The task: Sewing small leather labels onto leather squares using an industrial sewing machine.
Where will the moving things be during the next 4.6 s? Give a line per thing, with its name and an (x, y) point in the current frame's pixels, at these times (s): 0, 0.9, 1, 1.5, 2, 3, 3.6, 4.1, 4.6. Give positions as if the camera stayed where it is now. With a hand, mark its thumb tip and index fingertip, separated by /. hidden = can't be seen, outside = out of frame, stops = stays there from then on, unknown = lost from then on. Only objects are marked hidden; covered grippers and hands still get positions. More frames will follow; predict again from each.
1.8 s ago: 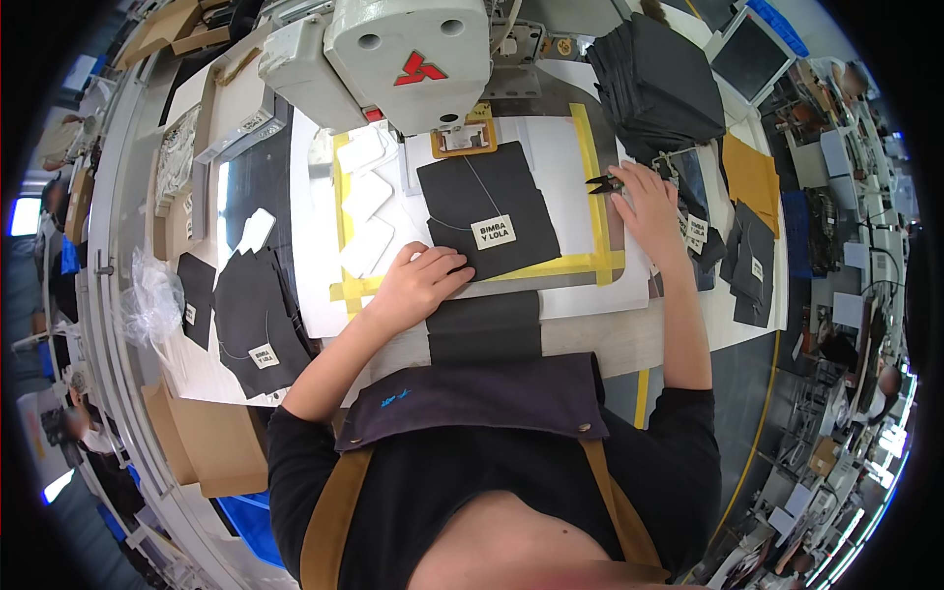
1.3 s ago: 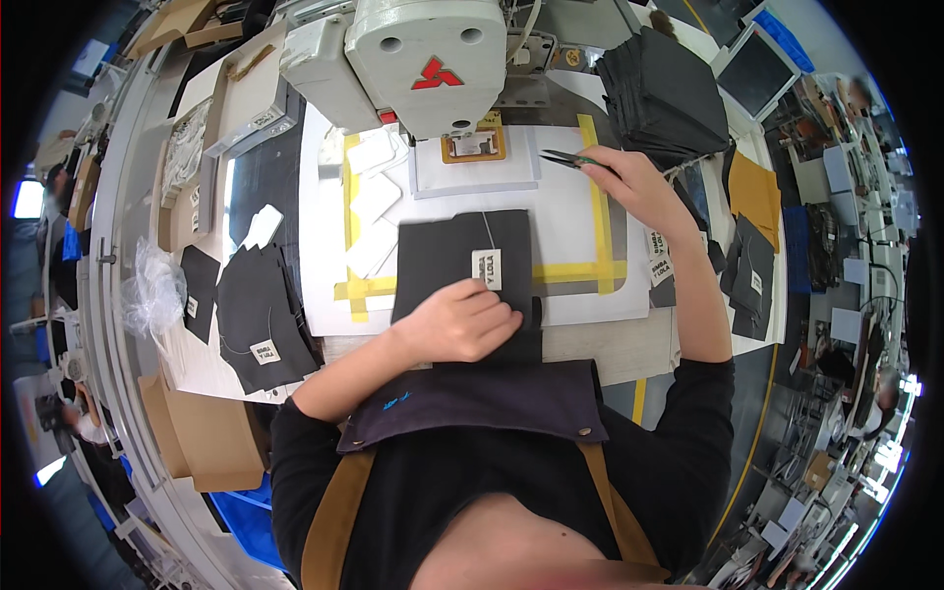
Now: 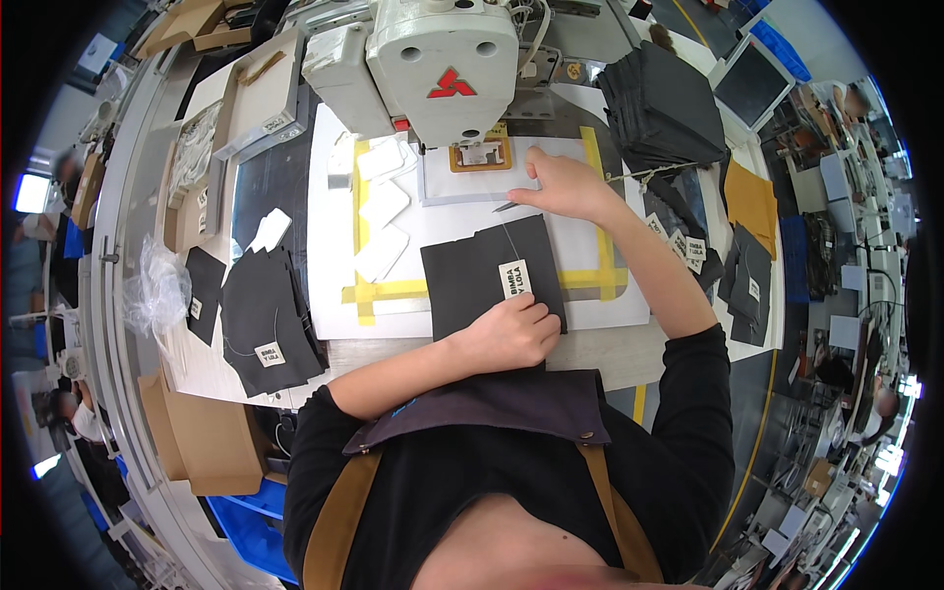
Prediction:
black leather square with sewn label: (491, 277) (376, 232) (280, 282) (245, 341) (203, 297) (255, 324) stops
green-handled thread snips: (515, 202) (574, 181) (591, 171) (607, 168) (609, 170) (603, 158) (608, 168) stops
left hand: (539, 336)/(546, 328) (289, 269)/(302, 250) (209, 331)/(217, 325) (232, 399)/(230, 392) (162, 314)/(163, 312) (355, 276)/(346, 254) (386, 264)/(373, 244) (386, 264)/(372, 241) (381, 264)/(370, 256)
right hand: (510, 197)/(539, 175) (577, 176)/(598, 172) (589, 171)/(608, 167) (594, 166)/(610, 159) (593, 170)/(607, 162) (607, 171)/(618, 158) (490, 240)/(486, 219) (411, 251)/(401, 237) (410, 254)/(400, 237)

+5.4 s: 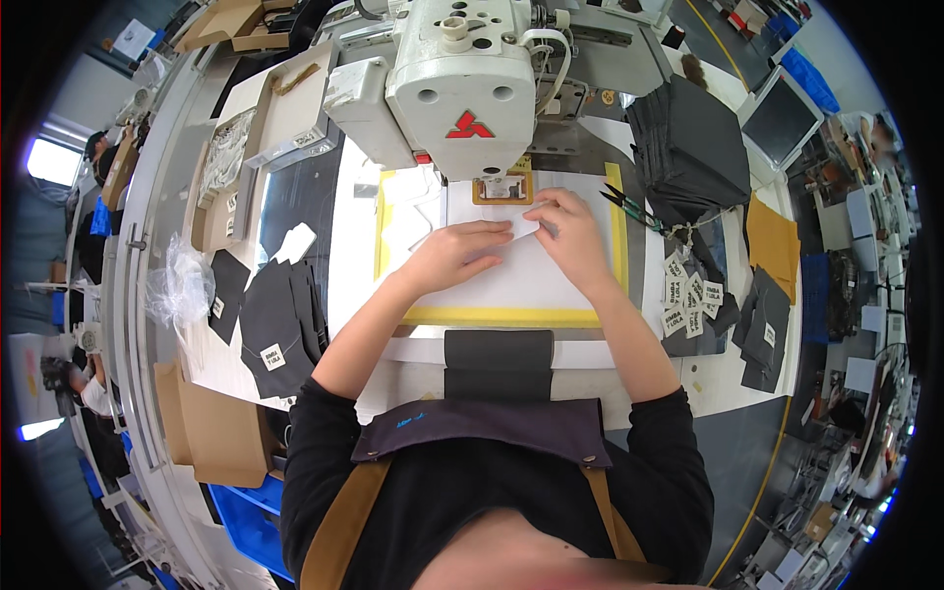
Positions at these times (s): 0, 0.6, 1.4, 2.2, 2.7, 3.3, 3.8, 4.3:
small white backing patch: (522, 226) (502, 191) stops
left hand: (494, 260)/(506, 239) (481, 251)/(496, 217) (477, 230)/(443, 187) (533, 255)/(515, 193) (537, 260)/(514, 195) (538, 265)/(516, 199) (518, 257)/(518, 207) (505, 371)/(509, 339)
right hand: (536, 228)/(531, 217) (504, 261)/(506, 228) (496, 251)/(500, 209) (507, 254)/(505, 218) (508, 256)/(507, 221) (506, 260)/(506, 225) (529, 267)/(528, 235) (539, 376)/(553, 345)

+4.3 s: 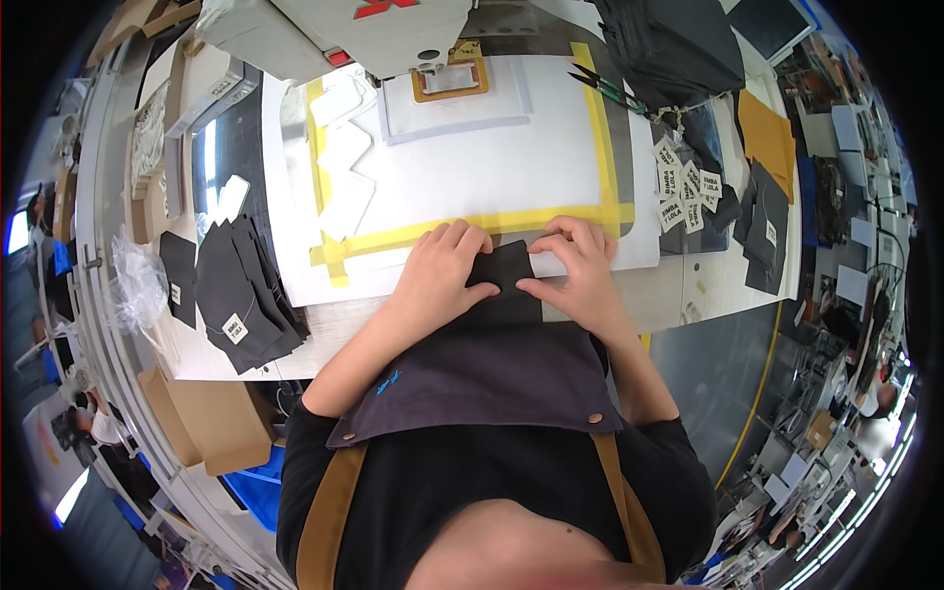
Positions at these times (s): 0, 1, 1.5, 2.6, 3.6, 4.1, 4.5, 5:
thin stack of black leather squares: (494, 291) (487, 227) stops
plain black leather square: (494, 288) (487, 224) (490, 223) (543, 176) (552, 165) (553, 135) (539, 103) (457, 87)
left hand: (486, 287)/(485, 251) (459, 189)/(464, 158) (469, 174)/(474, 156) (521, 185)/(494, 104) (529, 224)/(540, 160) (475, 173)/(492, 160) (471, 149)/(486, 134) (410, 144)/(419, 128)
right hand: (525, 288)/(537, 251) (518, 197)/(527, 175) (523, 185)/(534, 139) (584, 208)/(587, 158) (581, 210)/(593, 152) (584, 178)/(604, 117) (578, 138)/(587, 81) (520, 111)/(509, 79)

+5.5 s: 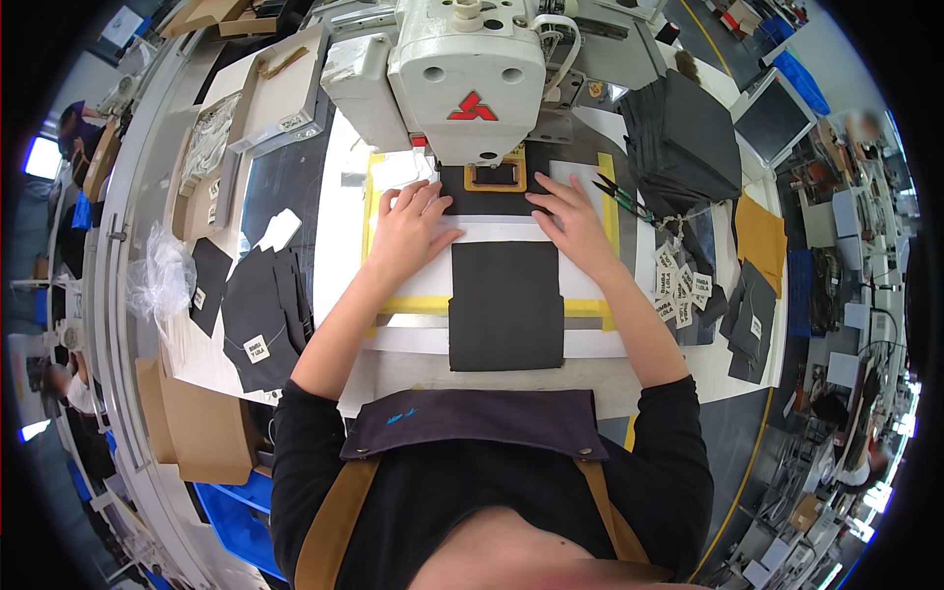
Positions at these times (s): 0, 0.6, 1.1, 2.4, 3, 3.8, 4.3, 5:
small cream printed label: hidden hidden hidden (664, 308) (665, 312) (487, 230) (487, 179) (487, 176)
left hand: (456, 230)/(448, 200) (450, 233)/(443, 203) (449, 234)/(440, 214) (437, 235)/(445, 211) (438, 230)/(444, 209) (498, 236)/(496, 230) (477, 213)/(484, 193) (491, 230)/(487, 188)

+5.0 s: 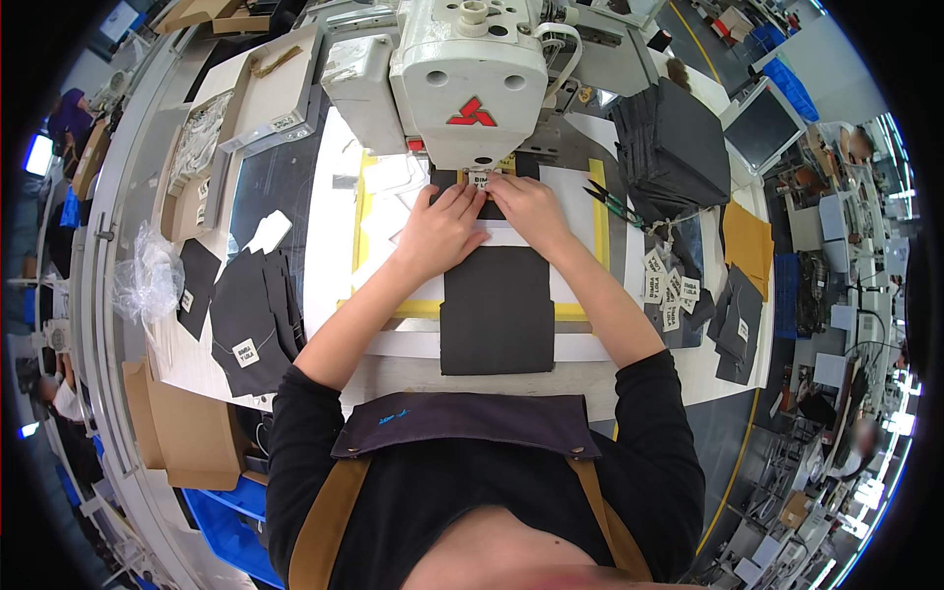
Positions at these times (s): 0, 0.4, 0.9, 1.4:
left hand: (482, 234)/(479, 192) (491, 237)/(482, 191) (493, 234)/(482, 187) (472, 230)/(456, 172)
right hand: (496, 193)/(494, 185) (504, 201)/(492, 189) (505, 213)/(497, 195) (498, 214)/(483, 188)

